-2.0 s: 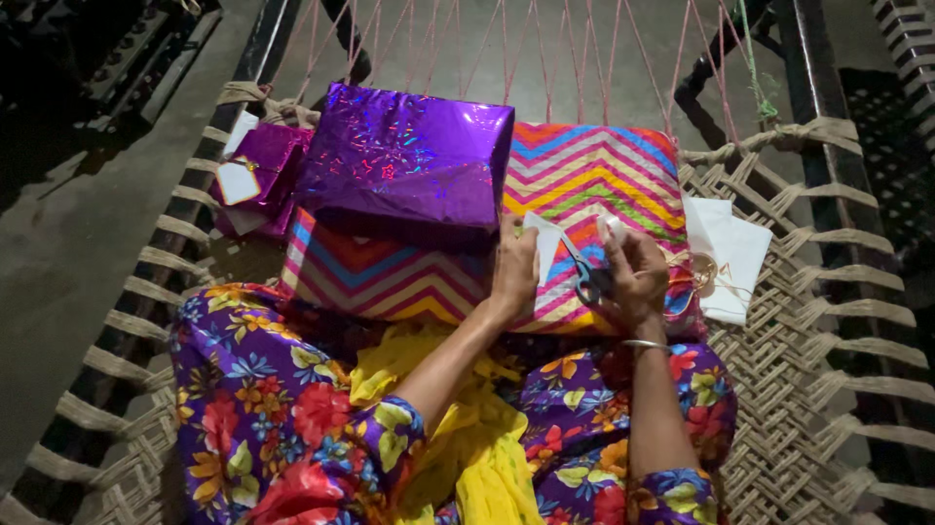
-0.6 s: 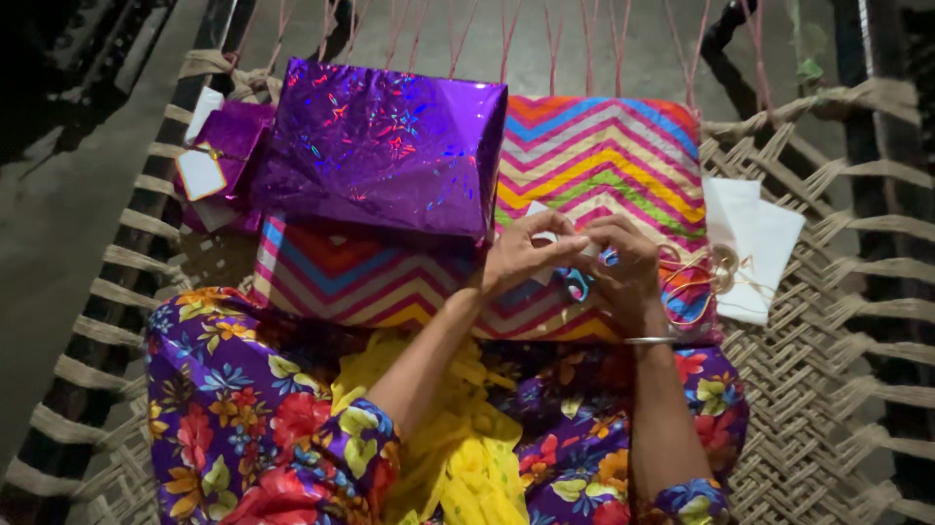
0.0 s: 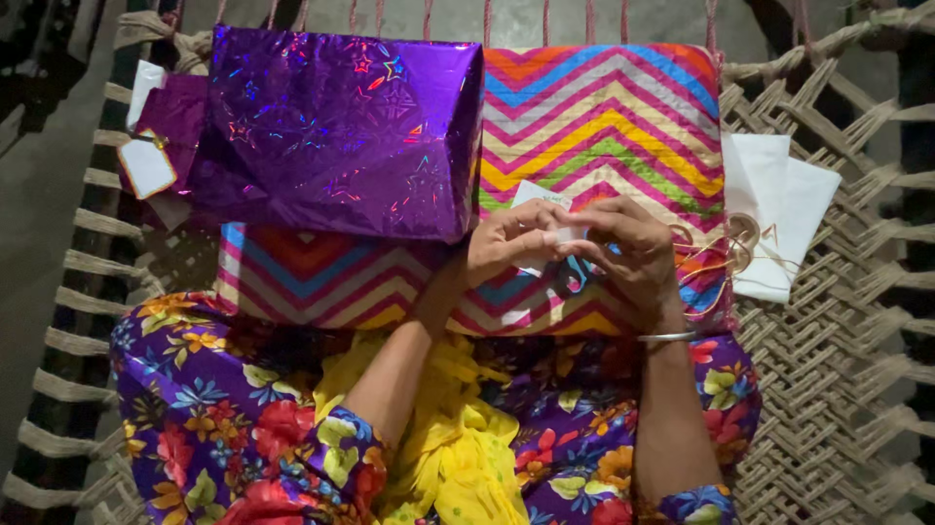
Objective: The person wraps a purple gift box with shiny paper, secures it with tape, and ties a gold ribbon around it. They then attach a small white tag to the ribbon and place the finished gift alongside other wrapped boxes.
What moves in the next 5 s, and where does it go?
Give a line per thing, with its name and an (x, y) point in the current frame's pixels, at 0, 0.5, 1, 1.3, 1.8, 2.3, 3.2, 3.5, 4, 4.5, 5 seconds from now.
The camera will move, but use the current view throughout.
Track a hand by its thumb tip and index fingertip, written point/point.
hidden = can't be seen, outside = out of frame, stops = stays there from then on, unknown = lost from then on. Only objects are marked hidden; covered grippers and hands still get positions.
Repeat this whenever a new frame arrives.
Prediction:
right hand: (572, 248)/(572, 217) (590, 232)/(585, 217) (582, 236)/(581, 215) (590, 232)/(584, 211) (589, 229)/(584, 212) (593, 223)/(585, 207) (594, 231)/(585, 212) stops

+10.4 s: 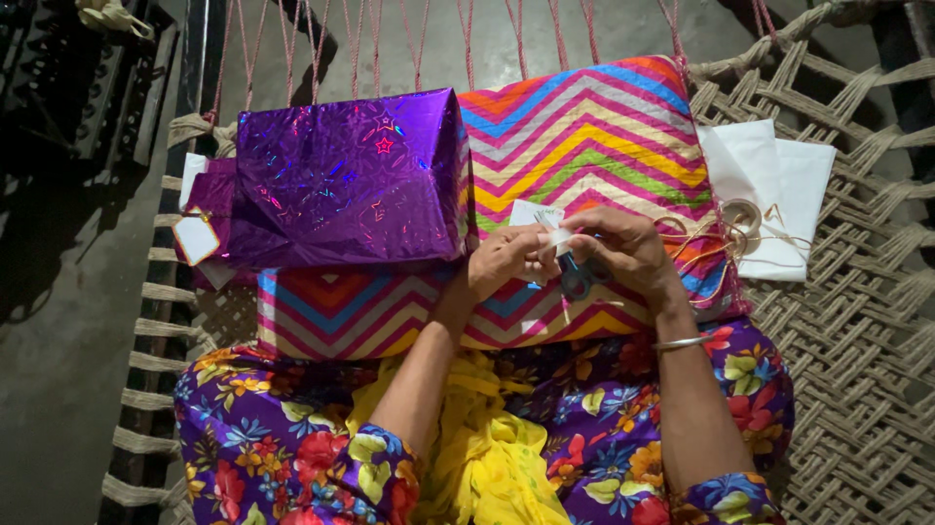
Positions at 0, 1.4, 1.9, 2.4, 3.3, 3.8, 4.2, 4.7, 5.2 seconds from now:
left hand: (541, 236)/(547, 258) (543, 232)/(553, 251) (539, 227)/(553, 246) (542, 223)/(550, 251) (545, 225)/(558, 198) (544, 225)/(560, 201) (547, 228)/(563, 205) (550, 225)/(567, 203) (558, 257)/(565, 235)
right hand: (578, 243)/(567, 227) (571, 248)/(565, 230) (568, 249)/(561, 230) (566, 237)/(562, 225) (554, 246)/(572, 231) (568, 243)/(571, 227) (581, 235)/(574, 220) (577, 229)/(585, 221) (587, 221)/(578, 228)

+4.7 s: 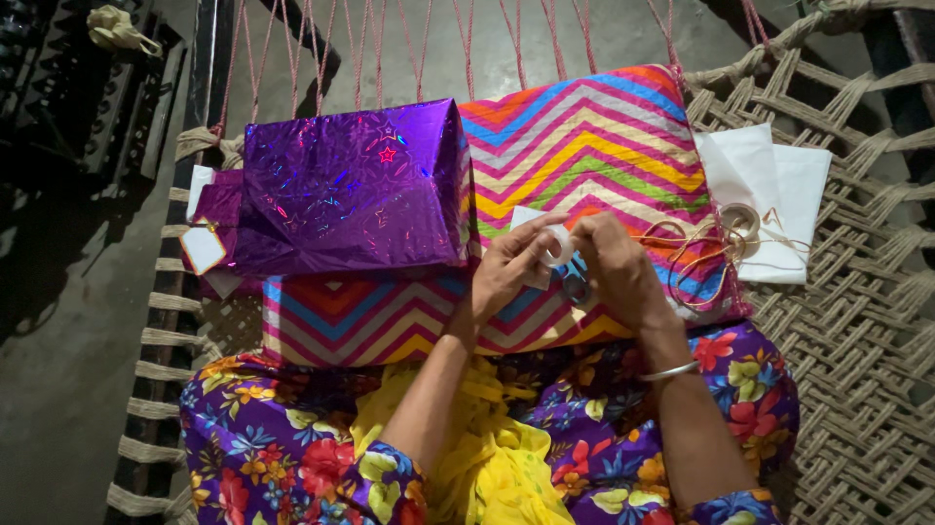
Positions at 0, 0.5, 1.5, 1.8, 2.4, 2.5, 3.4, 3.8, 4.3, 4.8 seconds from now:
small roll of clear tape: (555, 245) (555, 243) (563, 236) (561, 230) (546, 227) (545, 225) (546, 227) (549, 230) stops
blue-handled scissors: (577, 277) (577, 277) (577, 277) (577, 277) hidden hidden (581, 281) (614, 278) (599, 277) (598, 277)
left hand: (548, 236)/(564, 215) (556, 268)/(563, 246) (554, 262)/(550, 238) (525, 283)/(558, 252) (538, 250)/(550, 242) (536, 250)/(547, 243) (532, 233)/(548, 235) (538, 232)/(552, 243) stops
right hand: (574, 240)/(582, 232) (584, 233)/(575, 239) (586, 214)/(579, 225) (581, 218)/(589, 223) (556, 248)/(551, 239) (555, 253)/(546, 239) (578, 297)/(598, 267) (613, 306)/(629, 281) (604, 313)/(617, 276) (604, 314)/(620, 283)

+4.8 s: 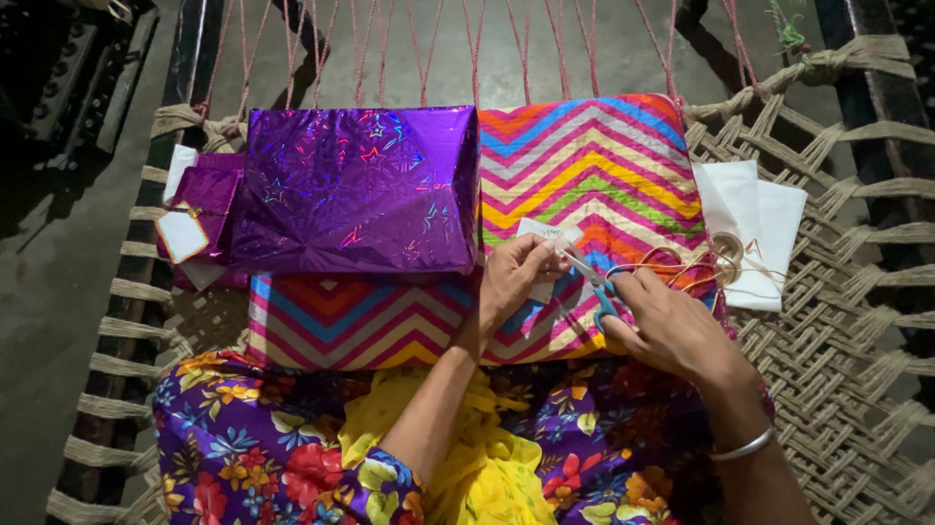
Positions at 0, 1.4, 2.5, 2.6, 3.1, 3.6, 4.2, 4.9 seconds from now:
small roll of clear tape: (568, 238) (574, 243) (619, 234) stops
blue-handled scissors: (602, 287) (635, 250) (646, 250) stops
right hand: (605, 324)/(621, 296) (632, 265)/(644, 229) (563, 261)/(579, 243) (566, 257)/(579, 244) (576, 259)/(573, 250) (573, 256)/(577, 244) stops

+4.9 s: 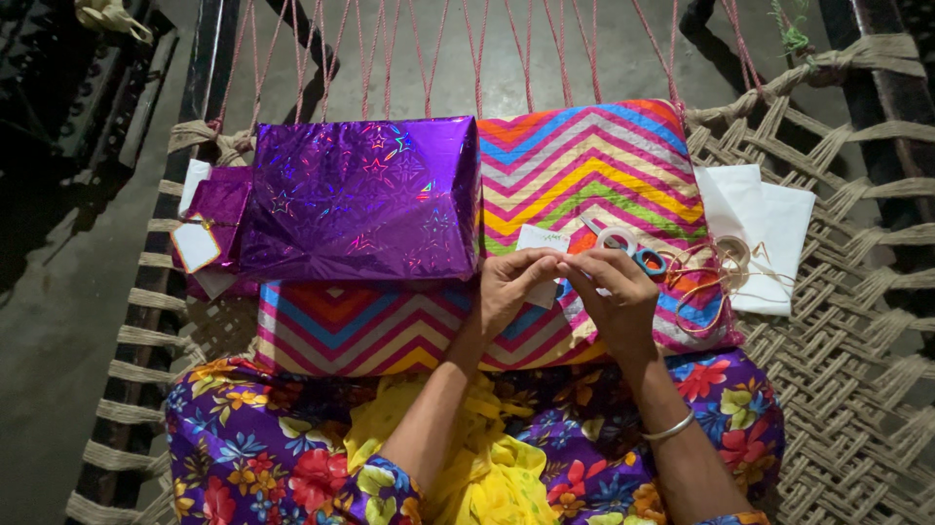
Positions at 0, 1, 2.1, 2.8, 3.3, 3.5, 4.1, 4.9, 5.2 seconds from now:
small white paper tag: (542, 255) (542, 255) (542, 255) (542, 255) (542, 255) (542, 255) (547, 259) (549, 297) (547, 300)
left hand: (548, 262)/(561, 257) (549, 261)/(562, 259) (548, 257)/(558, 254) (552, 262)/(561, 257) (533, 248)/(551, 242) (530, 252)/(543, 246) (547, 279)/(520, 251) (546, 301)/(552, 289) (541, 297)/(549, 289)
right hand: (565, 266)/(571, 255) (566, 266)/(572, 256) (566, 271)/(567, 257) (569, 269)/(562, 264) (571, 267)/(566, 267) (573, 263)/(574, 261) (568, 269)/(574, 262) (567, 305)/(548, 284) (574, 312)/(559, 289)

